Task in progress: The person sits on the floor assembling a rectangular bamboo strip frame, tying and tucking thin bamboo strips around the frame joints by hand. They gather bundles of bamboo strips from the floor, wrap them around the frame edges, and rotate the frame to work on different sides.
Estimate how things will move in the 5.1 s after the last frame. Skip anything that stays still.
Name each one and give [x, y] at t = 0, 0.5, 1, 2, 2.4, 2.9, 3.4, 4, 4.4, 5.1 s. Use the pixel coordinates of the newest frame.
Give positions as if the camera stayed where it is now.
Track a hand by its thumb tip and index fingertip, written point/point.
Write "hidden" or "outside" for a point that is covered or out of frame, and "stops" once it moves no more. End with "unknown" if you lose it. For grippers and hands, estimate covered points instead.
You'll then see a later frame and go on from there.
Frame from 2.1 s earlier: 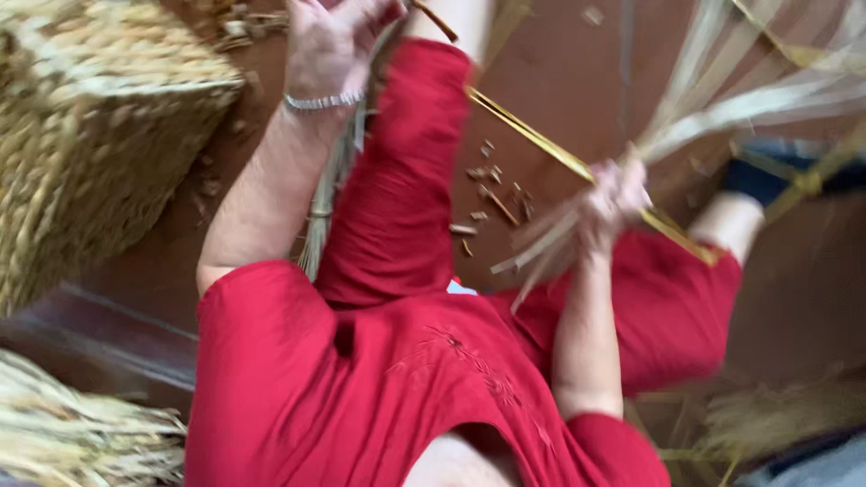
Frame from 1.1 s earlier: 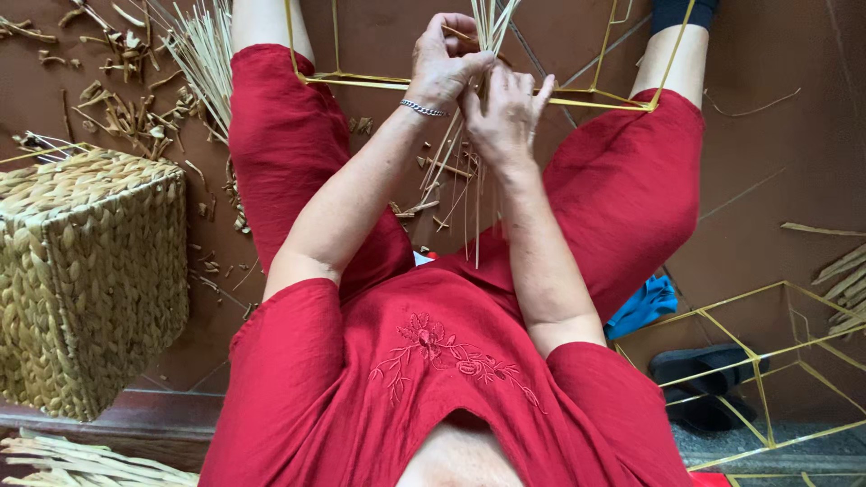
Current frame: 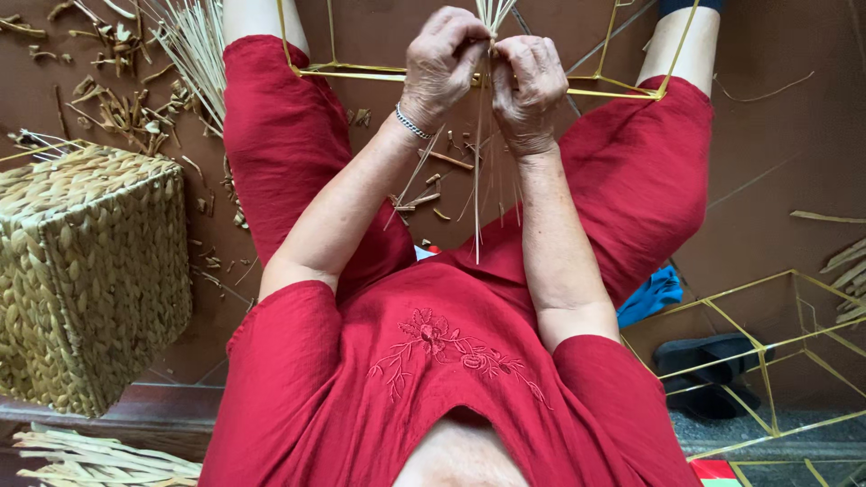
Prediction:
bundle of thin pale bamboo strips: [489, 47] [495, 48] [494, 45] [487, 38] [488, 47] [491, 44] [493, 49] [491, 51] [490, 52] [489, 72]
short brown tying strip: [490, 39] [504, 36] [496, 39] [488, 34] [488, 43] [491, 40] [493, 45] [491, 46] [490, 48] [490, 70]
left hand: [481, 40]/[481, 30] [490, 41]/[488, 32] [487, 43]/[486, 37] [488, 37]/[488, 23] [483, 53]/[477, 42] [478, 47]/[481, 38] [487, 54]/[477, 41] [485, 58]/[477, 57] [476, 43]/[469, 47] [454, 34]/[453, 25]
right hand: [502, 52]/[500, 50] [501, 54]/[502, 48] [502, 42]/[506, 35] [496, 43]/[502, 37] [495, 43]/[495, 40] [493, 43]/[493, 40] [496, 38]/[494, 41] [496, 49]/[492, 40] [500, 42]/[521, 36] [553, 28]/[562, 8]

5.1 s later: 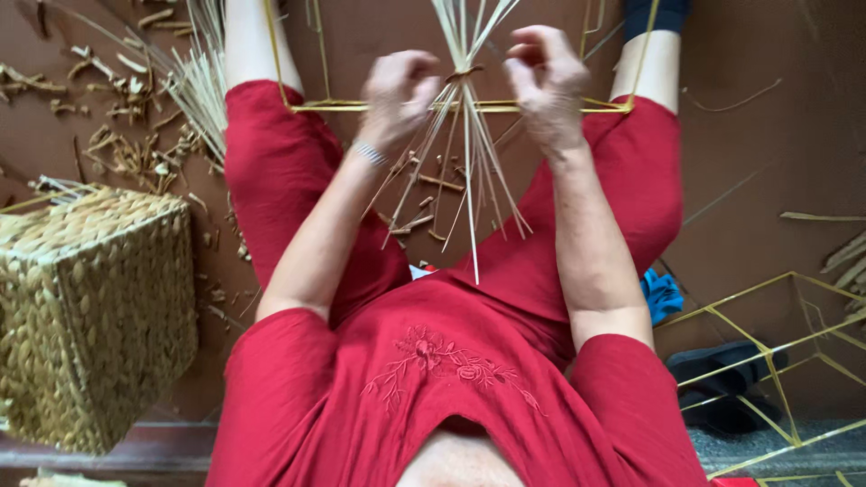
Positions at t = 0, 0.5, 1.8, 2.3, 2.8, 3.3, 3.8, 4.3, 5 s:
yellow rectangular frame: [460, 61] [446, 34] [457, 42] [465, 24] [465, 9] [442, 98] [425, 95] stops
bundle of thin pale bamboo strips: [464, 77] [464, 77] [464, 77] [464, 77] [464, 77] [464, 77] [464, 77] [444, 99] [441, 77]
short brown tying strip: [464, 73] [464, 73] [464, 73] [464, 73] [464, 73] [464, 73] [464, 73] [444, 96] [443, 73]
left hand: [430, 66]/[428, 58] [255, 19]/[272, 20] outside outside outside [280, 68]/[253, 48] [405, 88]/[404, 78] [440, 87]/[435, 88] [361, 63]/[347, 23]
right hand: [520, 55]/[526, 37] [630, 38]/[614, 44] [610, 75]/[592, 73] [594, 81]/[580, 80] [602, 70]/[589, 67] [625, 62]/[602, 58] [528, 84]/[530, 70] [465, 79]/[466, 80] [569, 67]/[589, 53]

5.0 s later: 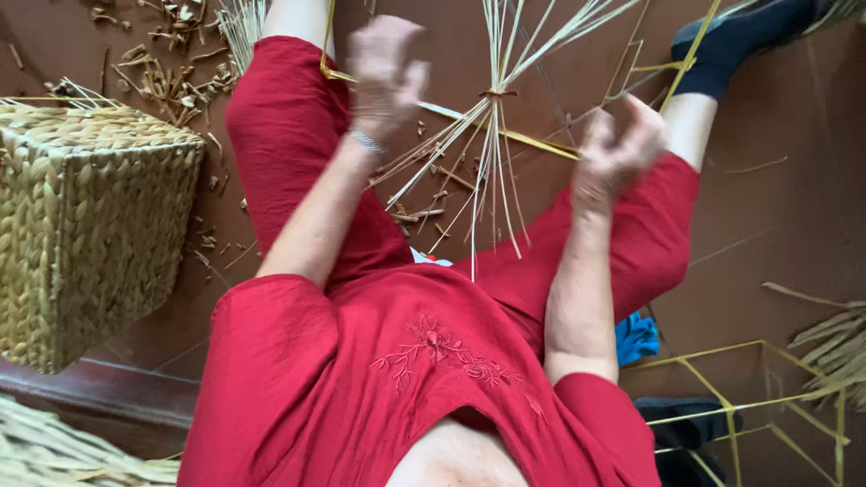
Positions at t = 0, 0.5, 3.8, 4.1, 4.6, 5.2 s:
yellow rectangular frame: [501, 74] [512, 57] hidden hidden hidden hidden
yellow rectangular frame: [737, 413] [737, 413] [737, 413] [737, 413] outside outside
left hand: [417, 61]/[415, 21] outside outside outside [490, 145]/[498, 147] [499, 151]/[514, 146]
right hand: [605, 113]/[627, 104] [676, 112]/[655, 111] [578, 225]/[577, 231] [606, 361]/[602, 352] [627, 439]/[621, 423] outside

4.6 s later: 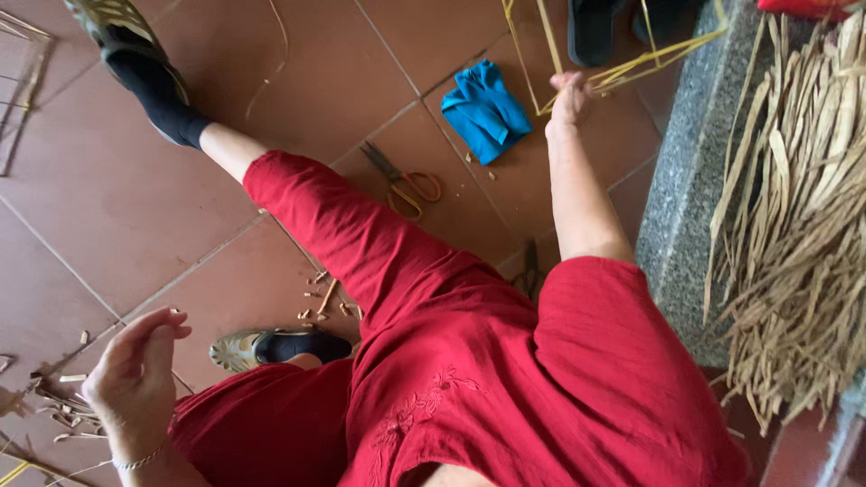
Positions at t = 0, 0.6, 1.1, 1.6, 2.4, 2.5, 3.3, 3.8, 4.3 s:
yellow rectangular frame: [609, 47] outside [13, 216] outside outside outside outside outside outside
left hand: [163, 330]/[167, 321] [184, 310]/[182, 296] [4, 311]/outside outside [102, 294]/[101, 301] [123, 284]/[117, 288] [155, 270]/[115, 258] [183, 255]/[158, 243] [165, 244]/[155, 245]
right hand: [587, 46]/[576, 51] outside outside outside/[126, 8] [143, 213]/[150, 210] [124, 212]/[112, 191] [155, 216]/[148, 221] [186, 249]/[168, 232] [191, 251]/[192, 242]

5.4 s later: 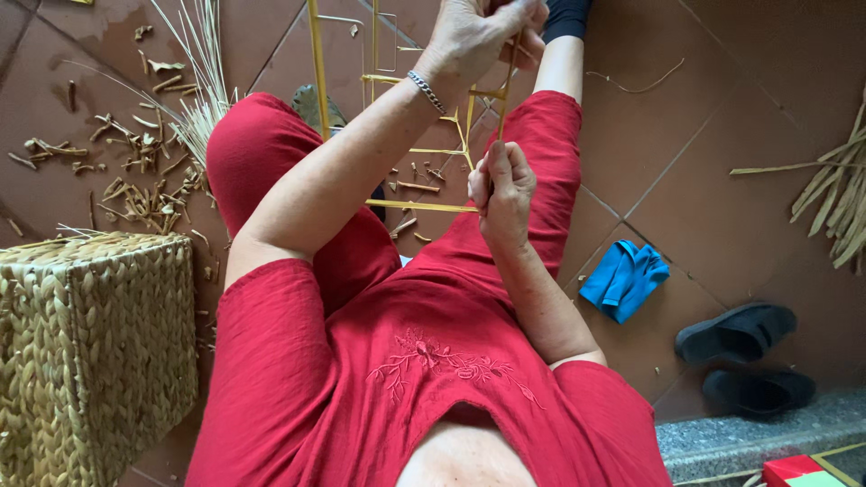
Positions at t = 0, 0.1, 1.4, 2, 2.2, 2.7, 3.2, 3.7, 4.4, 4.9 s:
yellow rectangular frame: [413, 95] [414, 93] [427, 106] [416, 111] [421, 97] [424, 93] [434, 92] [439, 98] [430, 81] [424, 69]
left hand: outside/[539, 20] outside/[544, 22] [337, 75]/[322, 52] [445, 155]/[449, 144] [453, 137]/[452, 129] [451, 125]/[447, 129] [434, 122]/[413, 115] [398, 105]/[388, 105] unknown
right hand: [503, 146]/[491, 171] [504, 146]/[492, 171] [524, 122]/[497, 138] [534, 79]/[512, 100] [528, 62]/[527, 69] [475, 124]/[487, 99] [497, 105]/[491, 121] [510, 88]/[503, 100] unknown

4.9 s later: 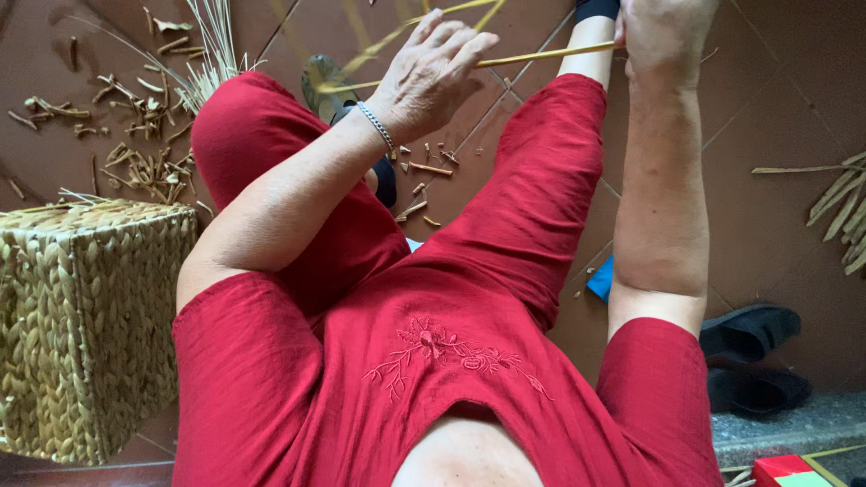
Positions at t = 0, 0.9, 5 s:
yellow rectangular frame: [447, 41] [412, 71] hidden
left hand: [478, 75]/[487, 43] [453, 106]/[456, 100] unknown
right hand: outside [593, 94]/[596, 80] [546, 142]/[547, 110]

